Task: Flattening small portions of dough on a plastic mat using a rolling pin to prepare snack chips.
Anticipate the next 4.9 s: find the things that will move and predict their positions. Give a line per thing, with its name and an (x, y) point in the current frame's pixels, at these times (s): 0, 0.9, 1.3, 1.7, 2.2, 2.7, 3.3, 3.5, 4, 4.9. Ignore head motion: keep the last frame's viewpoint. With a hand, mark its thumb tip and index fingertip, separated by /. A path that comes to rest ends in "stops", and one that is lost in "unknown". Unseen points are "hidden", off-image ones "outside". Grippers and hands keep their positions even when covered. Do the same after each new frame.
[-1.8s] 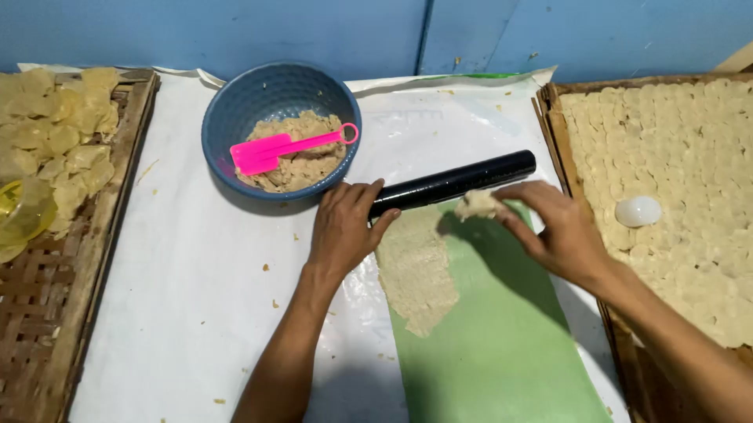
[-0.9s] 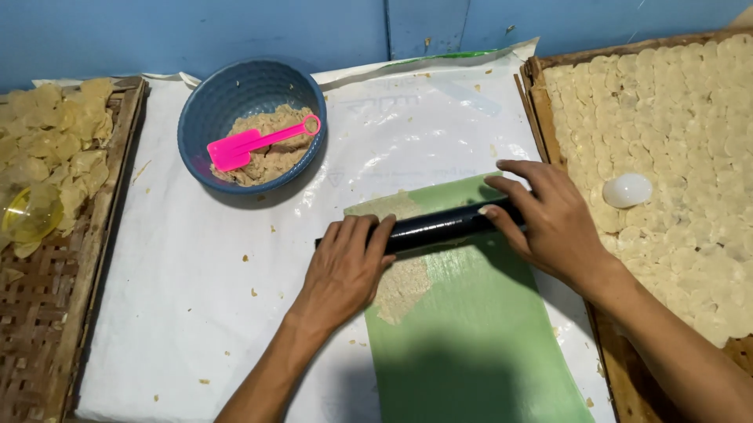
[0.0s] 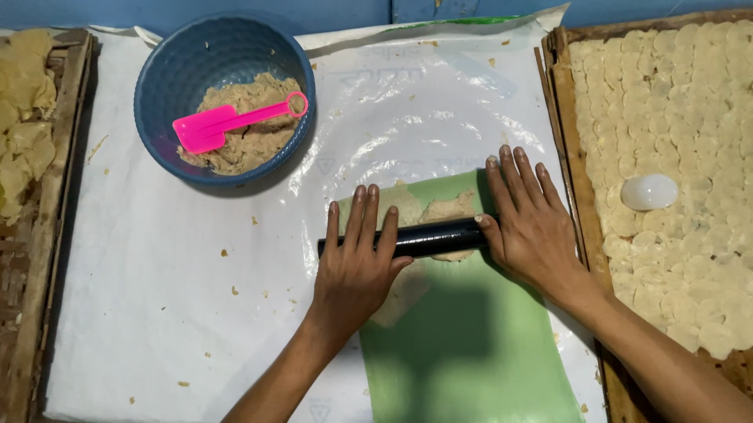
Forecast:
black rolling pin: (433, 239) (428, 253) (441, 260) (448, 273) (445, 278) (440, 240) (441, 260) (442, 280) (442, 284) (437, 252)
green plastic mat: (454, 300) (454, 300) (454, 300) (454, 300) (448, 323) (435, 297) stops
left hand: (418, 253)/(394, 204) (408, 269)/(403, 231) (396, 291)/(402, 253) (409, 303)/(406, 276) (392, 284)/(407, 261) (397, 259)/(402, 221) (406, 325)/(410, 275) (427, 329)/(411, 287) (420, 301)/(418, 264) (416, 282)/(398, 227)
right hand: (476, 211)/(487, 158) (485, 221)/(484, 187) (480, 256)/(500, 203) (518, 288)/(502, 244) outside/(447, 402) (480, 280)/(477, 245) (486, 285)/(505, 227) (499, 315)/(504, 264) (498, 299)/(500, 251) (482, 270)/(504, 218)

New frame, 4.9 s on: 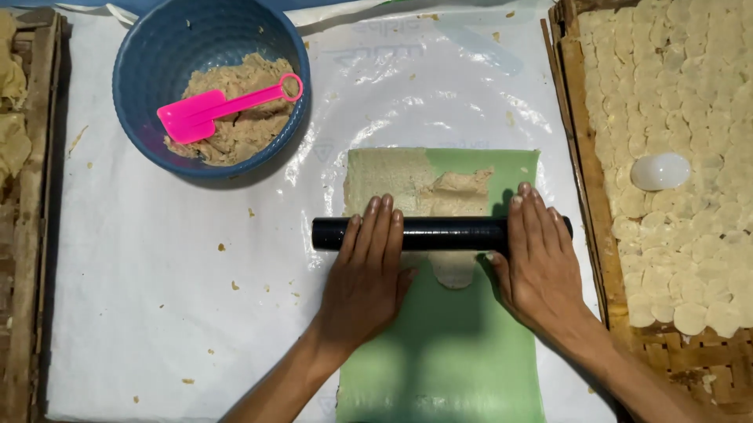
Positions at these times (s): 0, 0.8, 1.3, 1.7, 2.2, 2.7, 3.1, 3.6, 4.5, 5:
black rolling pin: (441, 233) (441, 225) (444, 220) (446, 255) (448, 239) (452, 234) (450, 213) (464, 255) (443, 207) (450, 264)
green plastic mat: (440, 287) (440, 287) (440, 287) (440, 287) (440, 287) (440, 287) (440, 287) (449, 282) (439, 260) (439, 260)
left hand: (420, 265)/(401, 208) (413, 243)/(404, 197) (435, 209)/(404, 151) (405, 284)/(412, 249) (415, 253)/(417, 221) (429, 221)/(404, 169) (430, 182)/(395, 132) (422, 267)/(423, 232) (418, 170)/(389, 132) (415, 305)/(404, 257)
right hand: (488, 250)/(512, 195) (501, 174)/(506, 156) (492, 186)/(524, 132) (506, 282)/(521, 231) (510, 223)/(519, 193) (510, 209)/(535, 155) (515, 174)/(540, 126) outside/(456, 336) (477, 159)/(503, 107) (496, 303)/(518, 248)

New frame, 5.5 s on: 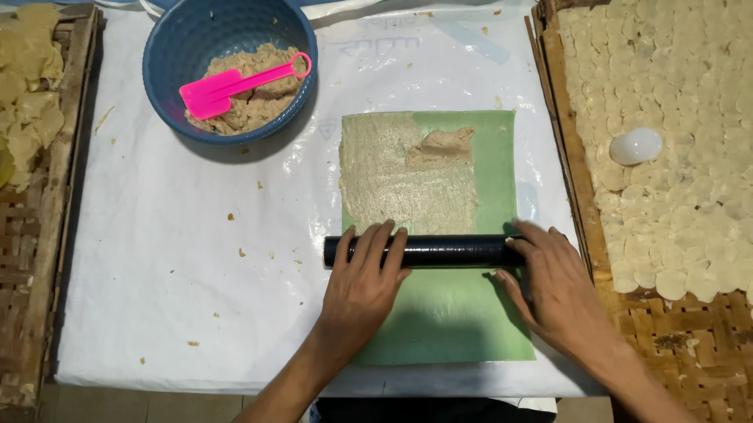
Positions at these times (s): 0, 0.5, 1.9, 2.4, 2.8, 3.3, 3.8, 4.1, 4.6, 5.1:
black rolling pin: (446, 250) (440, 232) (449, 259) (460, 311) (438, 257) (391, 210) (408, 217) (416, 222) (441, 239) (435, 213)
green plastic mat: (433, 233) (433, 233) (433, 233) (433, 233) (433, 233) (433, 233) (433, 233) (433, 233) (419, 213) (421, 214)
portion of beige dough: (441, 187) (441, 187) (441, 187) (441, 187) (441, 187) (434, 213) (435, 224) (438, 230) (432, 181) (432, 181)
left hand: (409, 266)/(401, 230) (415, 250)/(402, 211) (410, 246)/(379, 201) (409, 335)/(410, 315) (395, 294)/(386, 266) (349, 283)/(325, 257) (360, 287)/(339, 259) (365, 290)/(346, 261) (397, 261)/(398, 232) (415, 210)/(386, 163)
right hand: (495, 278)/(512, 241) (485, 238)/(485, 199) (486, 244)/(506, 191) (507, 338)/(508, 296) (482, 329)/(482, 304) (460, 286)/(458, 273) (461, 291)/(457, 281) (460, 268)/(452, 255) (460, 359)/(455, 325) (461, 174)/(476, 123)

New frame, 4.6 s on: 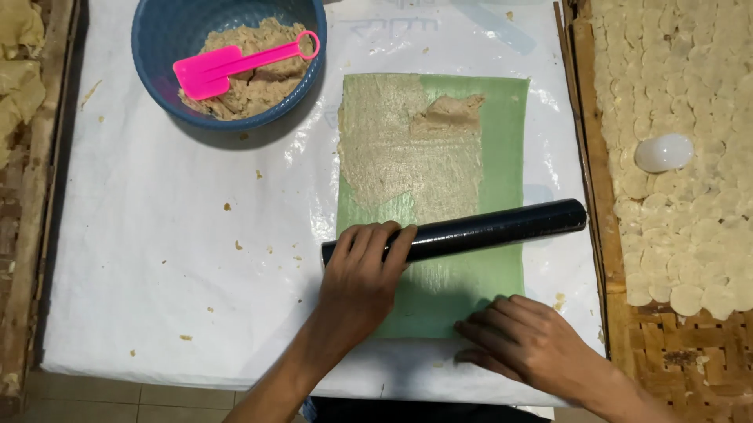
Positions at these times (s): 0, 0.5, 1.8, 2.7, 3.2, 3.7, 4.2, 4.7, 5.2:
black rolling pin: (454, 235) (448, 206) (447, 244) (448, 226) (454, 246) (444, 232) (448, 180) (443, 151) (444, 179)
green plastic mat: (431, 206) (433, 206) (433, 206) (433, 206) (433, 208) (452, 273) (456, 268) stops
left hand: (406, 255)/(409, 225) (428, 202)/(400, 151) (423, 263)/(412, 227) (409, 255)/(409, 214) (393, 228)/(393, 214) (412, 248)/(403, 205) (419, 197)/(417, 152) (428, 122)/(397, 80) (419, 200)/(410, 155)
right hand: (464, 358)/(460, 323) (479, 167)/(498, 113) (486, 266)/(490, 222) (491, 265)/(504, 209) (477, 345)/(454, 311) (527, 381)/(505, 360) (492, 179)/(491, 137) (496, 98)/(502, 69) (491, 175)/(495, 134)

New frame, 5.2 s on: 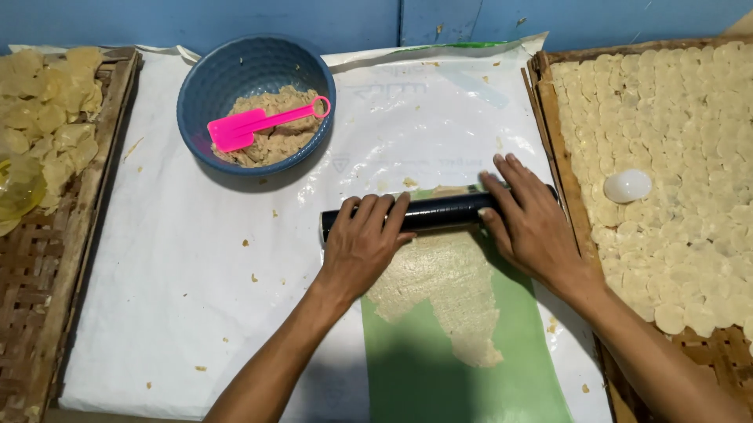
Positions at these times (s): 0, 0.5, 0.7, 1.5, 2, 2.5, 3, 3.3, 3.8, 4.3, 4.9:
black rolling pin: (439, 213) (442, 245) (439, 232) (442, 235) (442, 196) (445, 246) (441, 208) (440, 225) (438, 199) (431, 178) (451, 181)
left hand: (417, 232)/(407, 193) (419, 262)/(408, 226) (426, 237)/(399, 192) (415, 248)/(416, 212) (414, 216)/(413, 173) (427, 290)/(415, 247) (434, 187)/(398, 145) (421, 262)/(414, 221) (432, 186)/(397, 149) (422, 124)/(393, 90) (419, 176)/(413, 136)
right hand: (480, 207)/(480, 172) (488, 251)/(486, 219) (482, 230)/(486, 187) (485, 244)/(491, 194) (476, 193)/(481, 146) (501, 294)/(506, 249) (474, 186)/(479, 149) (480, 234)/(485, 188) (459, 191)/(465, 151) (461, 119)/(475, 90) (516, 99)/(484, 98)

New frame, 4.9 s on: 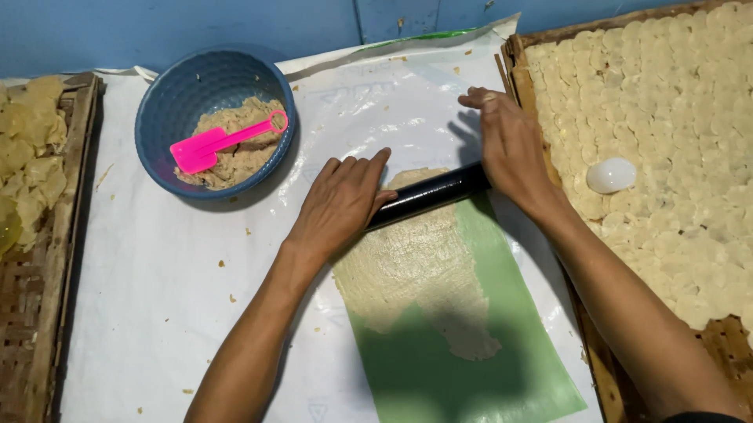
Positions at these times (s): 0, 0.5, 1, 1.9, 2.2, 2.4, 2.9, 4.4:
black rolling pin: (428, 195) (414, 222) (416, 211) (447, 266) (427, 265) (418, 255) (400, 218) (401, 124)
left hand: (393, 193)/(385, 153) (398, 246)/(386, 224) (396, 235)/(372, 196) (407, 301)/(401, 268) (390, 299)/(378, 267) (378, 290)/(368, 260) (378, 219)/(348, 181) (357, 179)/(347, 157)
right hand: (488, 106)/(457, 106) (466, 216)/(463, 173) (431, 171)/(426, 137) (486, 273)/(485, 230) (465, 264)/(466, 229) (459, 255)/(461, 223) (433, 186)/(437, 143) (475, 129)/(467, 116)

